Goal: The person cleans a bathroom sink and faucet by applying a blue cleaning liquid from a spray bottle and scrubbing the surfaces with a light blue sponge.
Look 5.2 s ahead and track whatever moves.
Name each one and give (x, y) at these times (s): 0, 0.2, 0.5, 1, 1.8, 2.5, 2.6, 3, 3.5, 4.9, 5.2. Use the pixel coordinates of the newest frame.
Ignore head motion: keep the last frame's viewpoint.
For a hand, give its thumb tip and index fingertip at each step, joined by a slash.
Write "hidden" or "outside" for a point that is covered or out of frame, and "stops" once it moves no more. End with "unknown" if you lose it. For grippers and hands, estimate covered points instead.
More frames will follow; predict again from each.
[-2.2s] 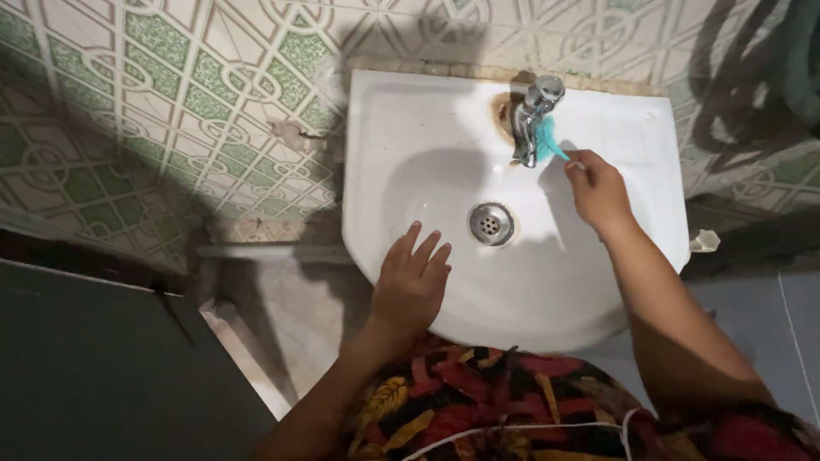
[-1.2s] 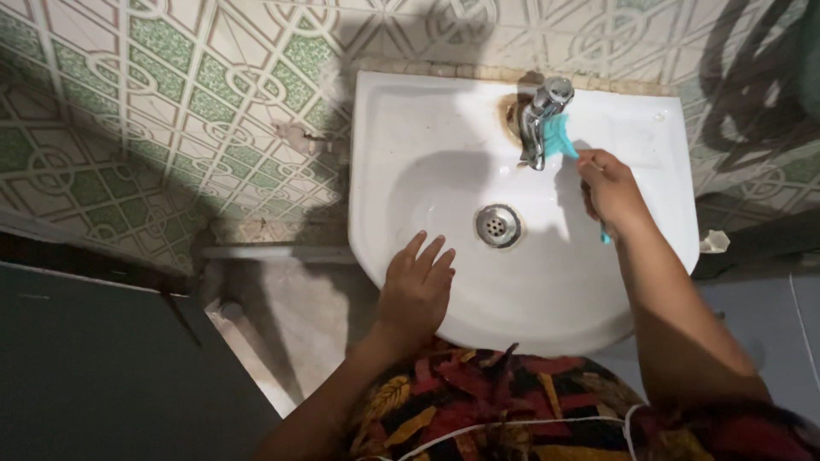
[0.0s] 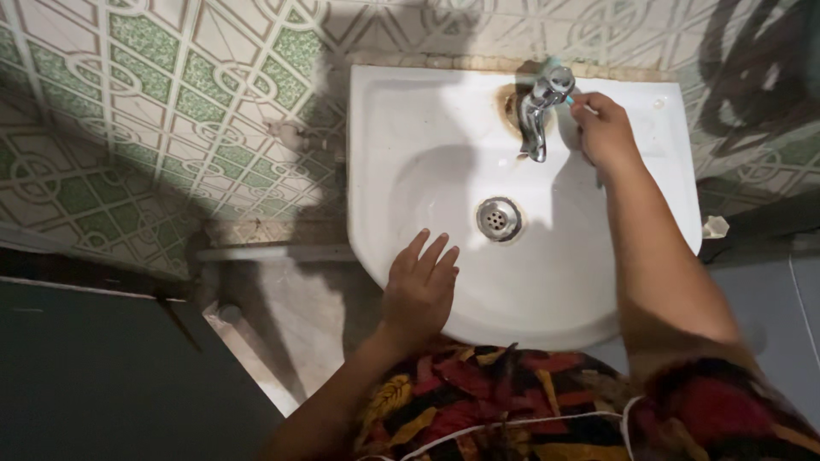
light blue scrub brush with handle: (569, 99) (566, 109) (562, 112) (556, 117) (532, 117) (507, 108) (517, 127) (513, 114) (511, 105) (514, 67) (518, 79)
right hand: (576, 109)/(569, 109) (575, 125)/(571, 122) (580, 130)/(571, 131) (573, 141)/(566, 140) (560, 148)/(554, 135) (524, 152)/(517, 132) (540, 175)/(529, 138) (523, 158)/(521, 128) (517, 147)/(515, 122) (544, 61)/(538, 47) (567, 70)/(535, 66)

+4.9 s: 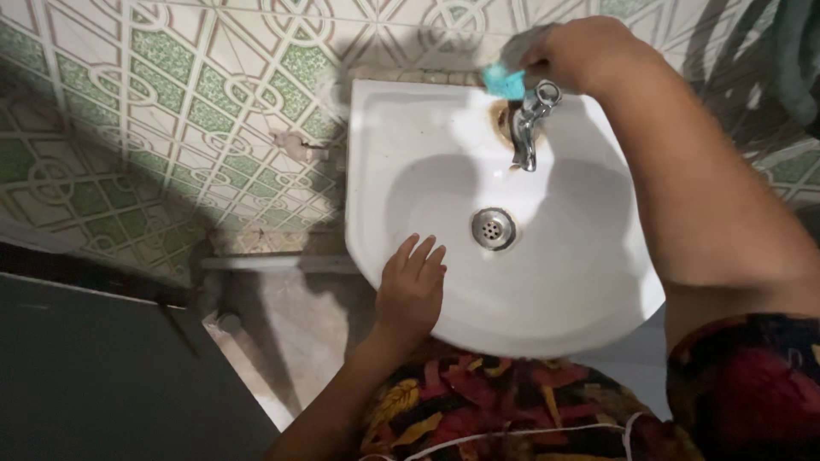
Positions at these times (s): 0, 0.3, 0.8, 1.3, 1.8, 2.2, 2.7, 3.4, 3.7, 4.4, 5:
light blue scrub brush with handle: (509, 82) (513, 94) (518, 88) (516, 93) (517, 92) (514, 90) (512, 89) (555, 131) (548, 121) (549, 147) (551, 139)
right hand: (537, 77)/(532, 65) (559, 88)/(529, 83) (566, 107)/(569, 117) (561, 116)/(564, 122) (564, 110)/(556, 102) (558, 116)/(553, 102) (551, 117)/(548, 112) (571, 147)/(568, 136) (560, 128)/(560, 118) (565, 169)/(560, 154) (569, 151)/(560, 140)

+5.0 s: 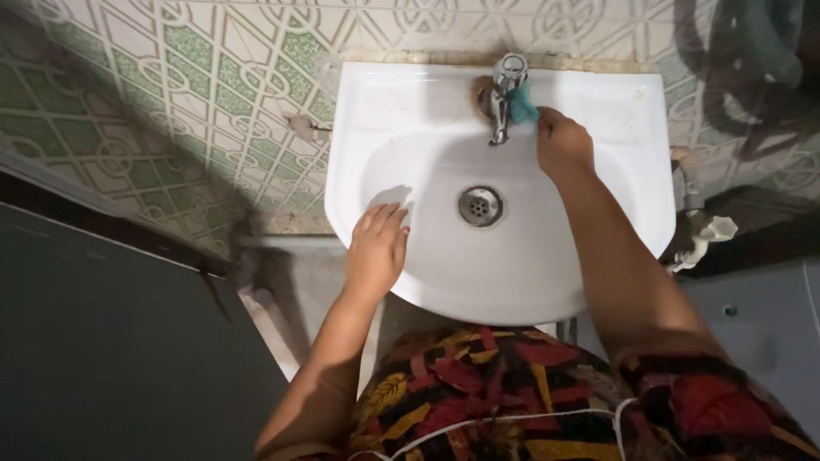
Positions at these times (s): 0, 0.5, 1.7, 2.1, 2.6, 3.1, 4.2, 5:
left hand: (405, 230)/(403, 210) (402, 230)/(401, 210) (404, 230)/(403, 212) (405, 231)/(403, 212) (406, 229)/(403, 212) (406, 229)/(403, 212) (412, 225)/(406, 209) (522, 87)/(504, 71)
right hand: (543, 120)/(535, 111) (541, 131)/(534, 121) (536, 127)/(527, 115) (538, 130)/(530, 119) (536, 132)/(530, 119) (538, 144)/(533, 131) (535, 144)/(530, 135) (538, 136)/(531, 128)

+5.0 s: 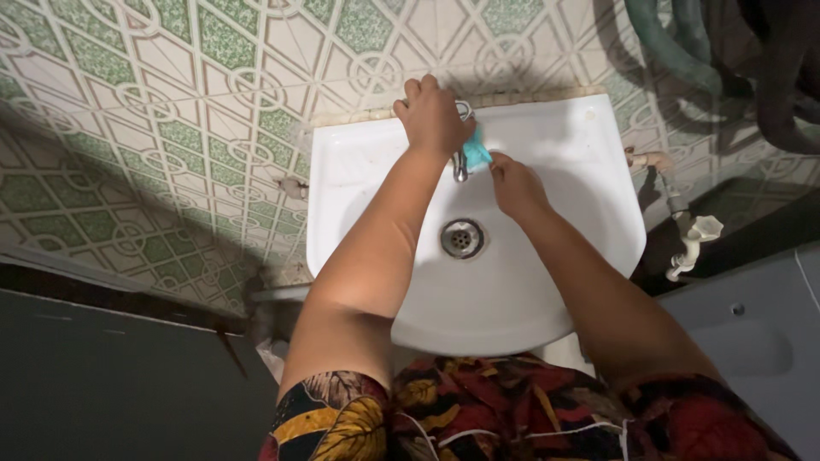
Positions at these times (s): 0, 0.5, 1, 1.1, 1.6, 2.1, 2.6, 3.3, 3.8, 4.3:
light blue scrub brush with handle: (480, 154) (477, 155) (449, 96) (453, 94) (462, 107) (476, 120) (476, 110) (478, 128) (481, 147) (473, 162)
left hand: (470, 126)/(452, 114) (470, 133)/(450, 99) (411, 263)/(399, 253) (408, 272)/(397, 237) stops
right hand: (495, 166)/(488, 159) (496, 172)/(490, 162) (477, 109)/(462, 93) (484, 111)/(466, 96) (500, 125)/(479, 104) (508, 131)/(490, 113) (506, 130)/(494, 115) (490, 140)/(487, 133) (496, 158)/(490, 151) (492, 172)/(484, 161)

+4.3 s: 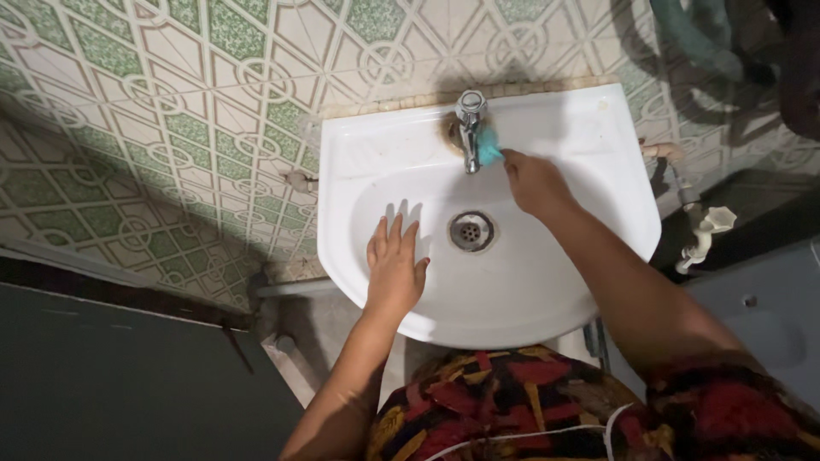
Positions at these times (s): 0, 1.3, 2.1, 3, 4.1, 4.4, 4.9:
light blue scrub brush with handle: (491, 151) (488, 151) (487, 143) (489, 148) (483, 138) (480, 146) (476, 138)

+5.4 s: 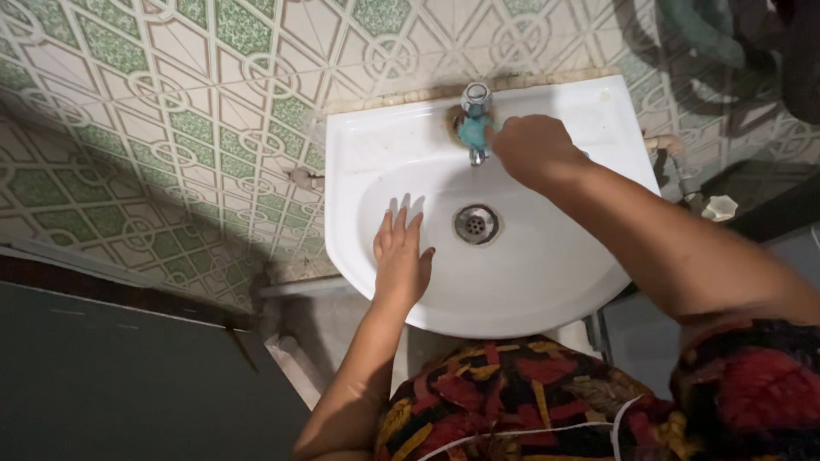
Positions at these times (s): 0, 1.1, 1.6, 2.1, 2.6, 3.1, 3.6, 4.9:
light blue scrub brush with handle: (477, 131) (475, 141) (468, 155) (447, 189) (453, 156) stops
left hand: (430, 252)/(418, 214) (429, 249)/(415, 212) (462, 232)/(463, 213) (441, 200)/(451, 199) (454, 176)/(451, 164) (455, 171)/(462, 162) stops
right hand: (515, 142)/(494, 129) (514, 158)/(487, 142) (483, 192)/(480, 163) (519, 180)/(514, 167) (594, 92)/(586, 88) (570, 111)/(567, 105) (563, 116)/(560, 112) (555, 123)/(551, 118)

